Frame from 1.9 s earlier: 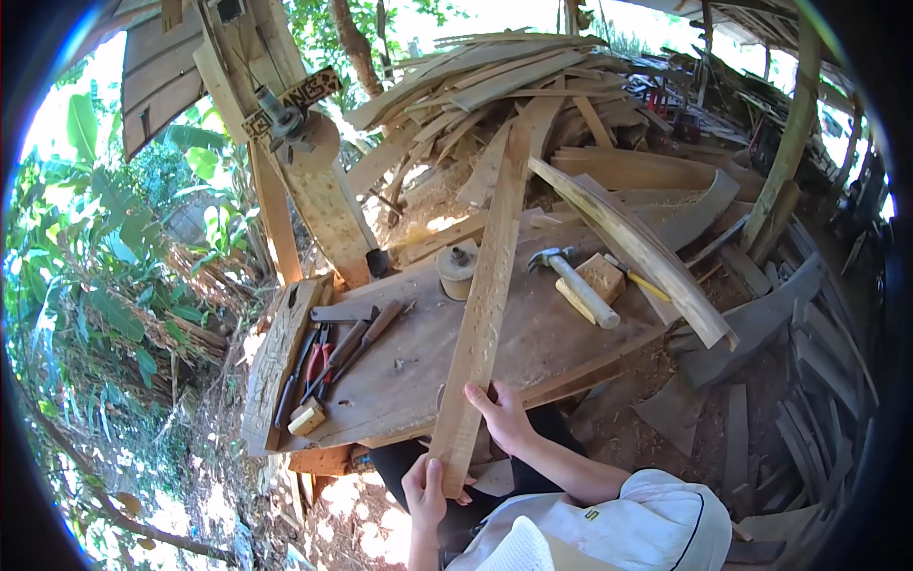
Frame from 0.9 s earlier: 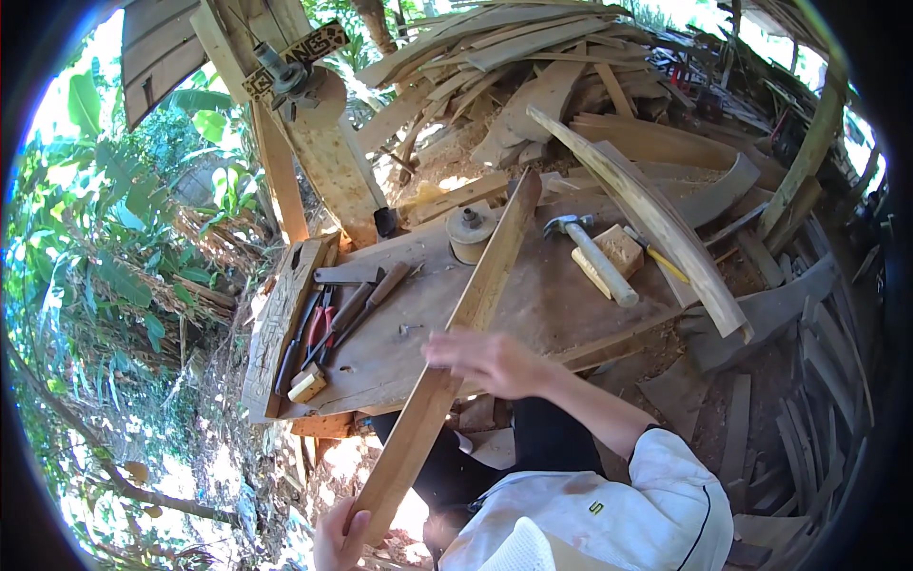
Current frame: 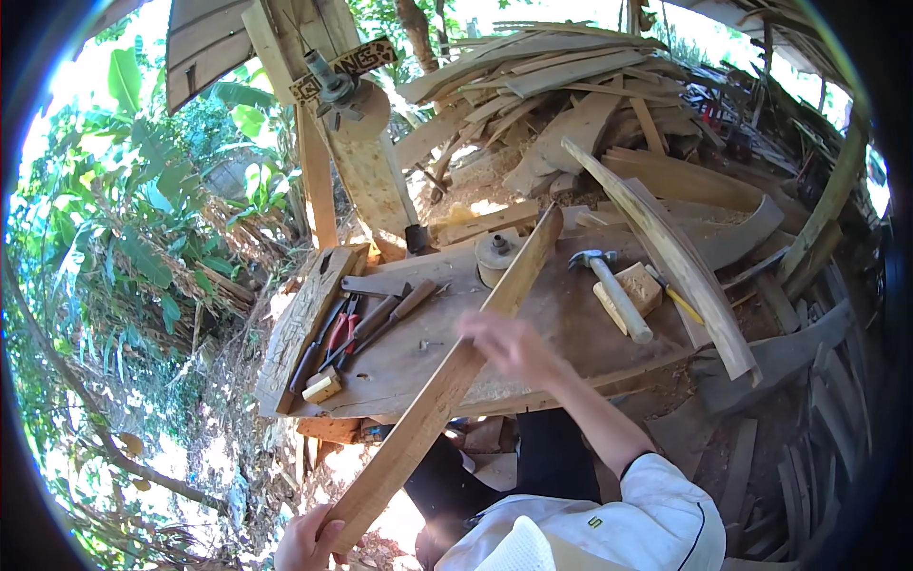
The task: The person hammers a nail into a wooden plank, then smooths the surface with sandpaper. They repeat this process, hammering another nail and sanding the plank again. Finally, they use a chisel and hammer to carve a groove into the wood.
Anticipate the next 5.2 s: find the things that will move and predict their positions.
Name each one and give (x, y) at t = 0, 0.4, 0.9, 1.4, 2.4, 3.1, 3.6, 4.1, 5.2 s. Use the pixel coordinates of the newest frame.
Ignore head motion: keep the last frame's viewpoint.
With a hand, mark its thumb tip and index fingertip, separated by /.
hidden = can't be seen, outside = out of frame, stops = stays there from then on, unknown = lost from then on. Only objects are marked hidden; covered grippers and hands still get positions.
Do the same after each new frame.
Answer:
long flat wooden plank: (454, 374) (444, 381) (439, 392) (437, 398) (411, 400) (410, 414) (407, 421) (410, 423) (414, 409)
left hand: (360, 564)/(343, 523) outside/(306, 526) (291, 558)/(281, 538) (297, 556)/(277, 533) outside/(215, 549) outside/(207, 556) outside/(202, 566) outside/(221, 566) outside/(202, 535)
right hand: (475, 342)/(463, 331) (485, 322)/(476, 307) (476, 338)/(463, 322) (483, 353)/(469, 336) (479, 340)/(468, 325) (481, 362)/(469, 350) (489, 350)/(481, 336) (452, 355)/(440, 340) (480, 343)/(475, 328)

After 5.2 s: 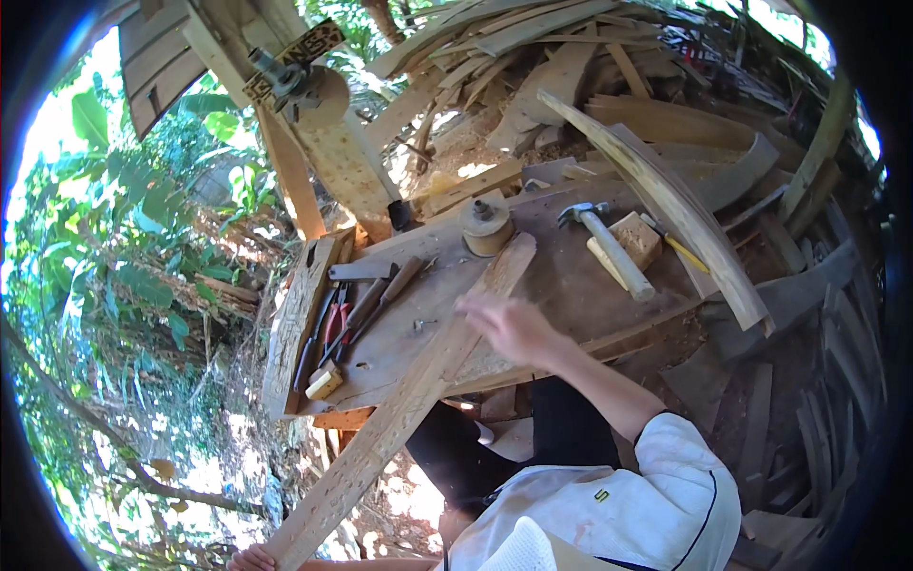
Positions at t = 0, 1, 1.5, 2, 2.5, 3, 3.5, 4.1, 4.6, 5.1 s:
long flat wooden plank: (418, 393) (430, 370) (434, 374) (458, 363) (465, 369) (461, 368) (448, 386) (441, 374) (449, 367) (446, 377)
round sandpaper disc: hidden (447, 343) hidden hidden hidden (434, 303) (406, 349) (454, 322) (493, 298) (437, 354)
left hand: outside/(232, 552) (267, 505)/(271, 491) (275, 519)/(281, 505) (310, 526)/(320, 505) (309, 529)/(327, 509) (306, 544)/(312, 532) (295, 558)/(295, 547) (295, 516)/(294, 505) (299, 489)/(297, 476) (306, 504)/(305, 487)
right hand: (472, 318)/(466, 303) (462, 348)/(455, 331) (484, 310)/(482, 298) (422, 413)/(410, 395) (471, 337)/(463, 320) (468, 325)/(461, 310) (446, 361)/(439, 348) (495, 302)/(491, 291) (494, 318)/(492, 305) (461, 363)/(452, 352)

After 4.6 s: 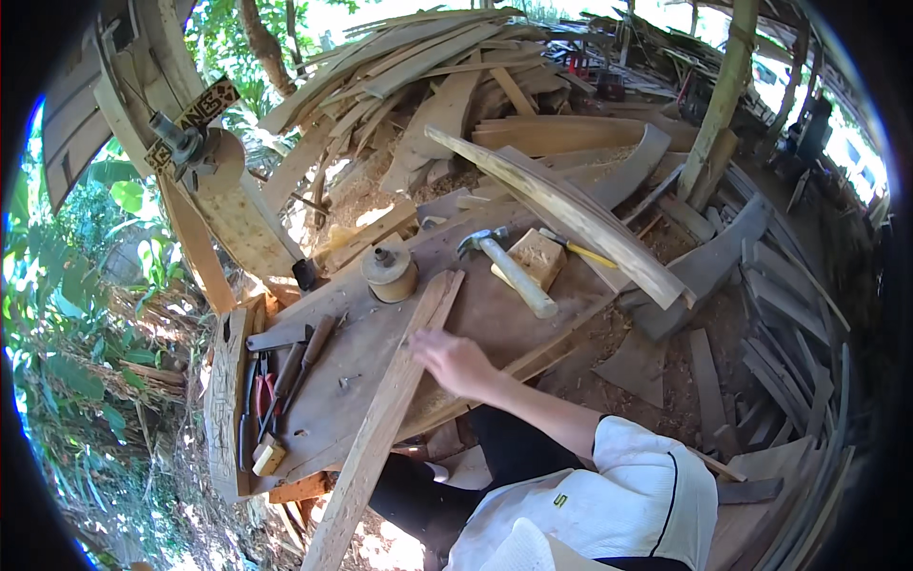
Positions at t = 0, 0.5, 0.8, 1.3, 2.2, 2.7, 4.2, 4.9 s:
long flat wooden plank: (385, 414) (385, 424) (381, 412) (383, 413) (386, 388) stops
round sandpaper disc: (409, 343) (383, 405) (408, 344) (418, 322) (425, 341) (333, 377) stops
wooden-handled chisel: (305, 363) (305, 363) (305, 363) (305, 363) (305, 363) (305, 358) (414, 358) (363, 455)
left hand: (278, 566)/(272, 553) outside/(283, 563) outside/(291, 570) outside (397, 371)/(380, 366) (334, 345)/(331, 354) (449, 386)/(453, 366) (397, 422)/(360, 407)
right hand: (417, 359)/(411, 346) (395, 409)/(384, 400) (412, 357)/(405, 346) (428, 330)/(425, 315) (450, 361)/(444, 331) (450, 361)/(446, 327) (453, 359)/(448, 329) (523, 291)/(521, 269)

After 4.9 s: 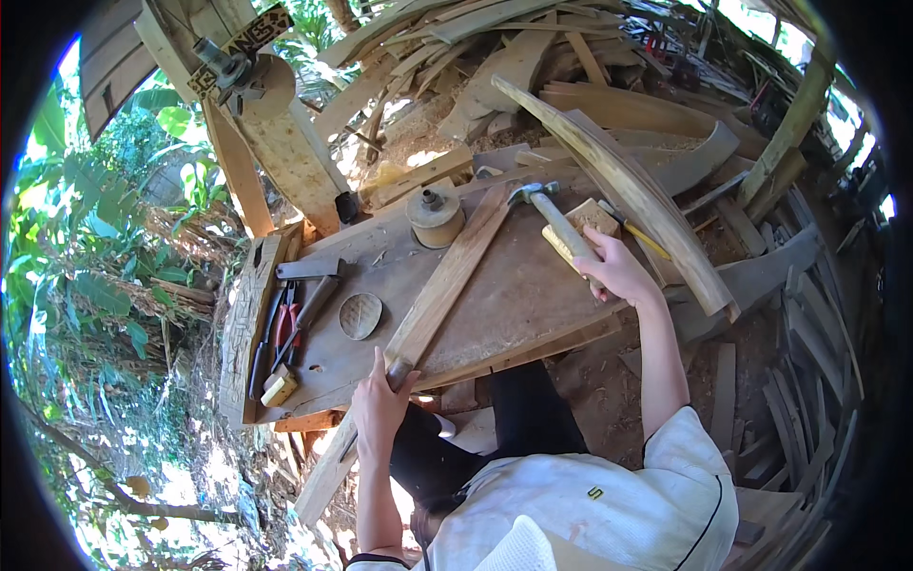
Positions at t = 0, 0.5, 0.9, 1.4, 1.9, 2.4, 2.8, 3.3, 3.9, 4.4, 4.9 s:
wooden-handled chisel: (377, 400) (377, 400) (376, 397) (488, 334) (503, 303) (501, 306) (504, 302) (514, 304) (509, 302) stops
claw hammer: (568, 236) (583, 215) (579, 286) (573, 282) (575, 281) (578, 276) (579, 277) (584, 276) (582, 279) (597, 296) (642, 389)
left hand: (417, 373)/(383, 351) (414, 372)/(383, 351) (418, 387)/(406, 360) (546, 357)/(517, 357) (550, 328)/(540, 308) (563, 342)/(550, 312) (565, 327)/(547, 301) (571, 325)/(557, 309) (565, 320)/(546, 313) (558, 316)/(543, 315) (553, 307)/(541, 309)
right hand: (574, 263)/(575, 239) (583, 293)/(570, 245) (557, 303)/(548, 298) (557, 295)/(545, 286) (558, 296)/(547, 280) (562, 290)/(552, 261) (567, 290)/(556, 258) (568, 285)/(558, 256) (563, 287)/(555, 258) (579, 301)/(568, 277) (629, 408)/(612, 393)

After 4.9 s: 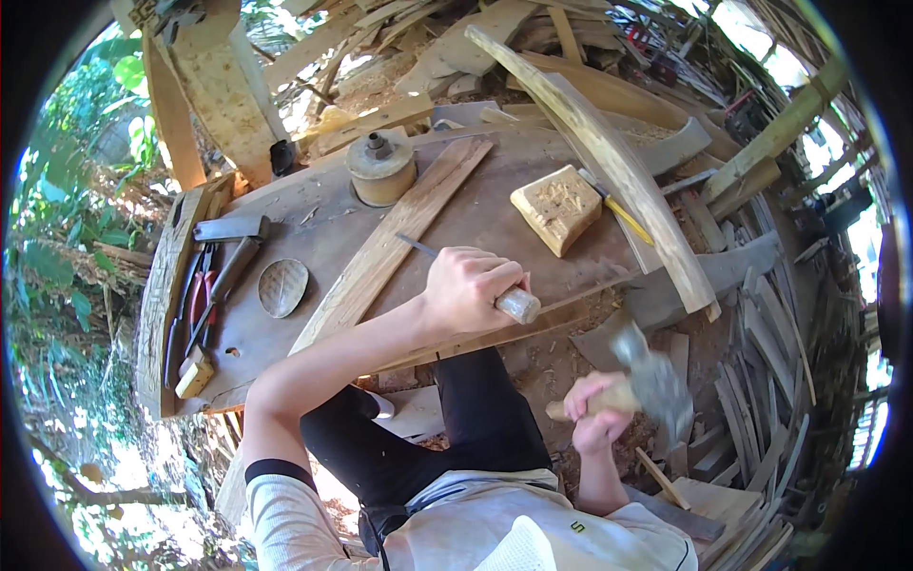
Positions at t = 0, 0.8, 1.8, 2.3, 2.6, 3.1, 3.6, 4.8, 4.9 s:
wooden-handled chisel: (464, 276) (459, 279) (455, 283) (453, 272) (444, 270) (395, 298) (337, 273) (326, 266) (326, 265)
claw hammer: (623, 395) (551, 384) (541, 379) (549, 269) (534, 270) (525, 270) stops
left hand: (522, 289)/(507, 291) (511, 296)/(497, 298) (505, 290)/(485, 299) (504, 278)/(482, 289) (496, 283)/(479, 286) (455, 307)/(459, 283) (403, 265)/(390, 229) (374, 257)/(375, 230) (372, 249)/(371, 225)
right hand: (610, 419)/(586, 396) (530, 400)/(529, 405) (515, 385)/(512, 382) (544, 258)/(519, 262) (524, 249)/(506, 259) (515, 251)/(499, 261) (510, 253)/(494, 262) stops

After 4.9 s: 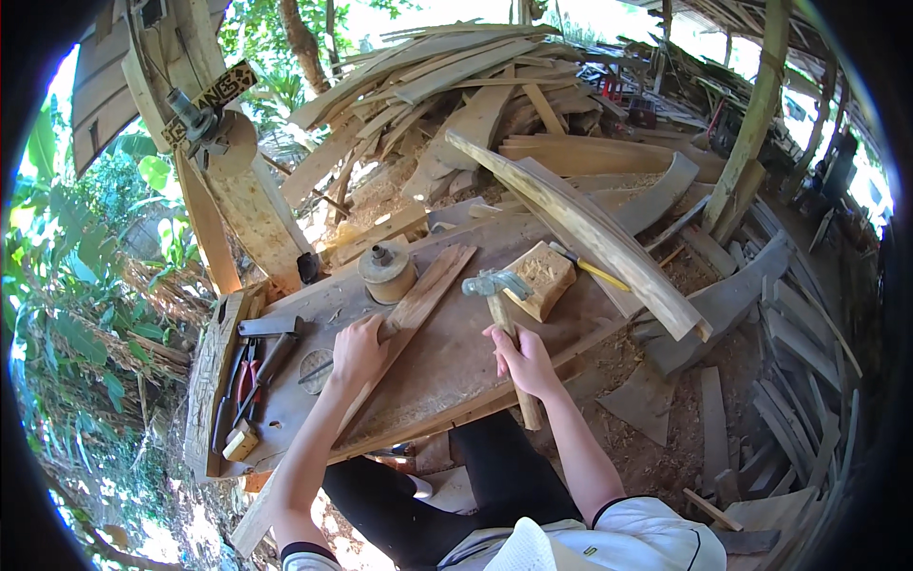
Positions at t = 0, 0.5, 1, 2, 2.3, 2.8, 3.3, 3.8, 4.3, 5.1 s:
wooden-handled chisel: (351, 355) (356, 353) (365, 335) (360, 345) (356, 344) (349, 349) (353, 346) (349, 350) (349, 348) (462, 347)
left hand: (388, 340)/(385, 321) (391, 336)/(380, 325) (389, 337)/(380, 326) (392, 344)/(384, 324) (391, 345)/(384, 322) (381, 338)/(380, 326) (384, 344)/(382, 326) (380, 348)/(385, 331) (381, 345)/(383, 328) (501, 368)/(490, 358)

